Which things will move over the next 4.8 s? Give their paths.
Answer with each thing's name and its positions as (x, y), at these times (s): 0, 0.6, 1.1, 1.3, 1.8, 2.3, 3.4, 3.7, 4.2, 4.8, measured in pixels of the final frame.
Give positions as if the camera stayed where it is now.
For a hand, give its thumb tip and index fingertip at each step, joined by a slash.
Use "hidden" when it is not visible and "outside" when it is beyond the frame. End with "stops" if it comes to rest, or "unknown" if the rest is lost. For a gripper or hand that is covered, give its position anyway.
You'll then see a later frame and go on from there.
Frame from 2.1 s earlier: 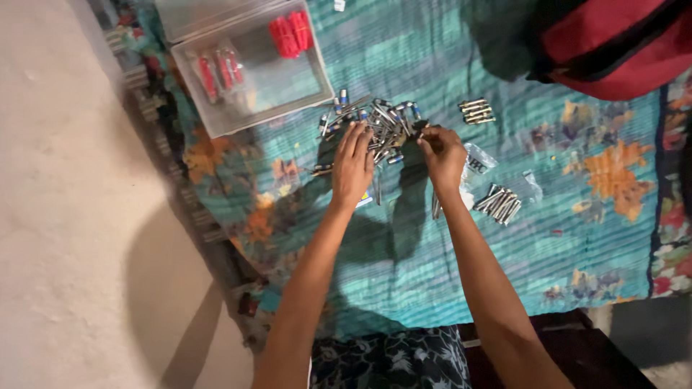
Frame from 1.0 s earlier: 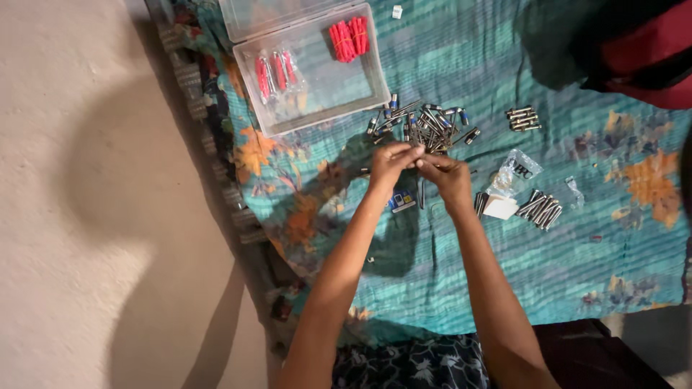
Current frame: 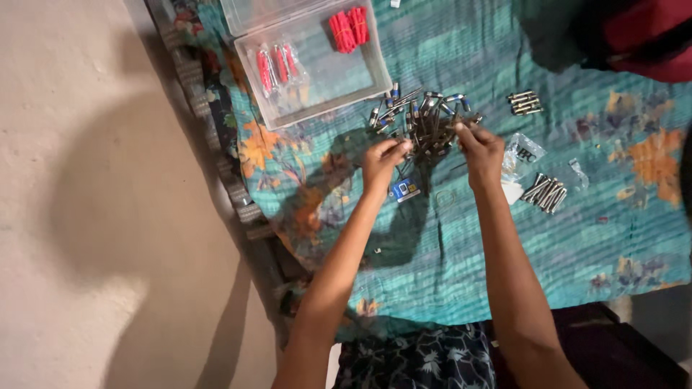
bundle of metal screws: (486, 198) (486, 198) (486, 198) (486, 198) (505, 198) (504, 202) (502, 198) (496, 199) (487, 200) (487, 200)
white square card: (511, 192) (511, 192) (511, 192) (511, 192) (511, 192) (541, 188) (525, 187) stops
left hand: (406, 144)/(408, 143) (502, 207)/(494, 211) (511, 221)/(504, 217) (501, 221)/(493, 221) (502, 211)/(495, 205) (503, 215)/(498, 188) (500, 205)/(506, 189) (489, 182)/(491, 178) (421, 179)/(416, 175) (418, 152)/(408, 151)
right hand: (460, 127)/(458, 128) (531, 210)/(522, 213) (523, 233)/(520, 237) (514, 229)/(512, 236) (512, 214)/(521, 213) (514, 232)/(534, 205) (516, 223)/(540, 207) (511, 209)/(518, 200) (447, 197)/(455, 194) (444, 183)/(449, 179)

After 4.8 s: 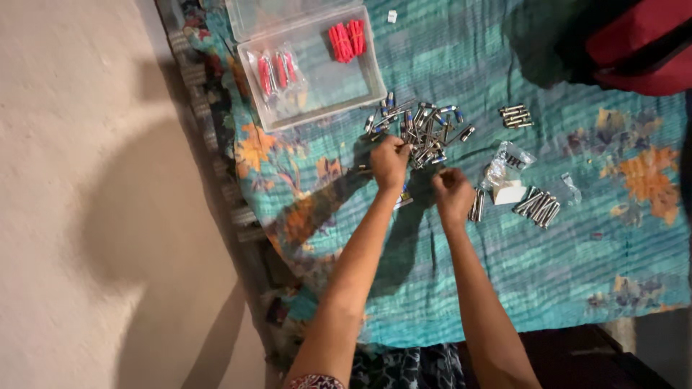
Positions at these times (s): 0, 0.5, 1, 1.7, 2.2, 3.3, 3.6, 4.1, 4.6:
bundle of metal screws: (477, 205) (477, 205) (477, 205) (477, 205) (489, 203) (507, 207) stops
left hand: (411, 145)/(402, 144) (410, 149)/(403, 143) (417, 140)/(409, 137) (495, 180)/(485, 174) (490, 212)/(486, 200) (487, 208)/(485, 207) (468, 206)/(465, 206) (492, 232)/(484, 206) (489, 215)/(487, 198)
right hand: (437, 175)/(442, 172) (418, 136)/(436, 129) (419, 140)/(424, 133) (497, 181)/(491, 184) (504, 217)/(510, 210) (526, 212)/(526, 213) (509, 212)/(513, 209) (510, 215)/(525, 202) (508, 207)/(517, 202)

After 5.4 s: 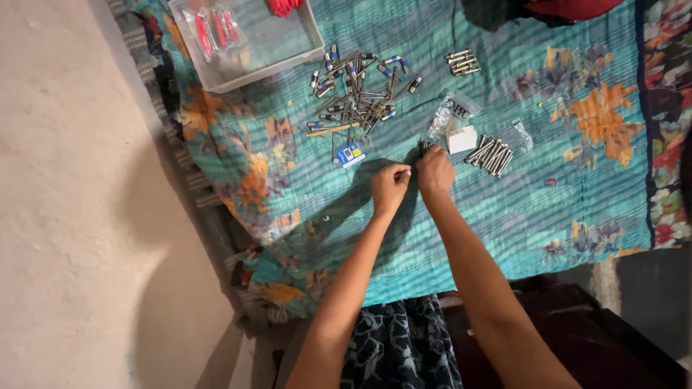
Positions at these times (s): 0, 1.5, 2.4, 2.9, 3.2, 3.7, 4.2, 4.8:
bundle of metal screws: (426, 150) (434, 184) (428, 219) (463, 303) (439, 324) (470, 338) outside outside
left hand: (407, 173)/(406, 168) (440, 180)/(447, 166) (420, 188)/(424, 190) (485, 287)/(474, 258) (486, 340)/(453, 257) (493, 303)/(501, 282) (515, 316)/(553, 288) (493, 306)/(552, 294)
right hand: (425, 156)/(434, 153) (440, 194)/(449, 178) (604, 286)/(593, 253) (619, 271)/(551, 223) (632, 257)/(552, 217) (655, 377)/(532, 299) outside outside

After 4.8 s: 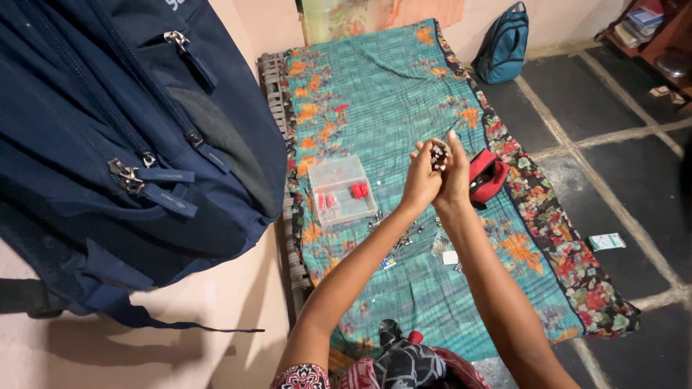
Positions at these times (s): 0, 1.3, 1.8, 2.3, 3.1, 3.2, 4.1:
bundle of metal screws: (438, 156) (433, 156) (418, 163) (382, 202) (373, 227) (370, 230) (366, 243)
left hand: (439, 164)/(440, 144) (429, 165)/(427, 129) (430, 170)/(427, 156) (394, 206)/(389, 199) (388, 229)/(380, 224) (383, 232)/(375, 227) (377, 243)/(371, 240)
right hand: (451, 137)/(432, 145) (443, 137)/(431, 131) (467, 149)/(443, 140) (434, 207)/(433, 201) (402, 205)/(401, 199) (403, 206)/(404, 202) (400, 244)/(406, 240)

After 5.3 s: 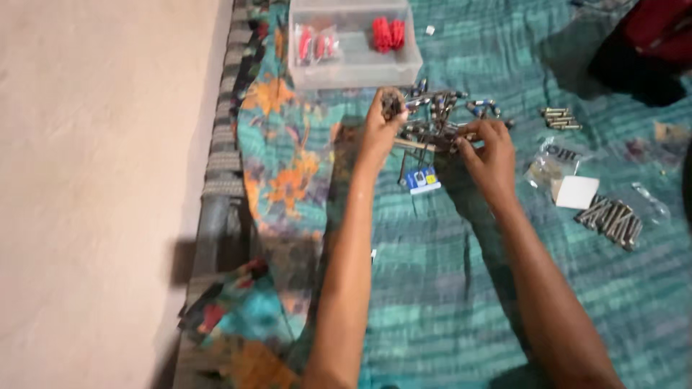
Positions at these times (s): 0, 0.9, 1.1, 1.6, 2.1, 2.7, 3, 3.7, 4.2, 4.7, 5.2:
bundle of metal screws: (391, 106) (381, 136) (381, 137) (377, 138) (366, 136) (386, 140) (388, 138) (376, 135) (379, 129) (380, 132) (404, 136)
small blue printed packet: (422, 179) (422, 179) (422, 179) (422, 179) (422, 179) (422, 179) (422, 179) (422, 179) (423, 178) (426, 174) (408, 185)
left hand: (407, 116)/(401, 104) (396, 141)/(389, 131) (395, 143)/(390, 131) (390, 142)/(384, 130) (378, 138)/(371, 125) (396, 144)/(392, 133) (398, 143)/(396, 132) (387, 134)/(382, 126) (390, 130)/(386, 124) (391, 132)/(387, 124) (414, 141)/(411, 126)
right hand: (458, 148)/(463, 136) (477, 127)/(476, 120) (432, 135)/(430, 129) (398, 147)/(395, 146) (398, 169)/(400, 161) (403, 145)/(400, 138) (401, 146)/(400, 140) (398, 174)/(401, 162) (398, 172)/(399, 161) (418, 153)/(417, 142) (422, 139)/(422, 128)

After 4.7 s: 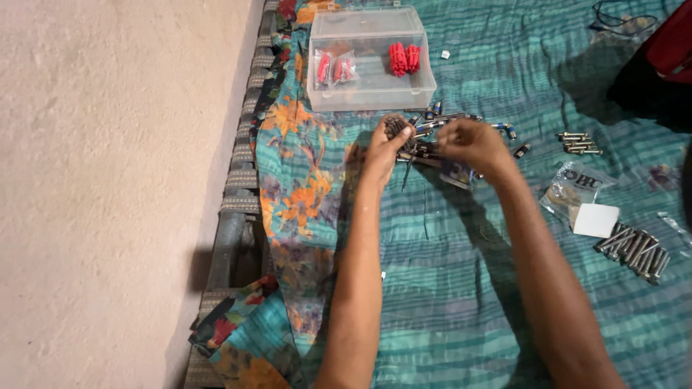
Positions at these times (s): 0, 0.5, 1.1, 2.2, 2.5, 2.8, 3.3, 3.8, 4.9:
bundle of metal screws: (396, 129) (425, 133) (417, 133) (395, 136) (386, 127) (386, 127) (388, 125) (400, 125) (382, 134)
small blue printed packet: (456, 174) (440, 178) stops
left hand: (409, 129)/(404, 119) (437, 139)/(433, 121) (432, 138)/(426, 125) (402, 127)/(398, 124) (388, 116)/(385, 112) (392, 117)/(390, 113) (397, 119)/(395, 112) (394, 108)/(395, 104) (377, 110)/(381, 110)
right hand: (442, 152)/(441, 138) (447, 134)/(447, 121) (463, 141)/(458, 126) (420, 156)/(421, 150) (431, 127)/(426, 132) (404, 118)/(407, 114) (404, 122)/(400, 113) (465, 99)/(426, 95) (413, 148)/(418, 141)

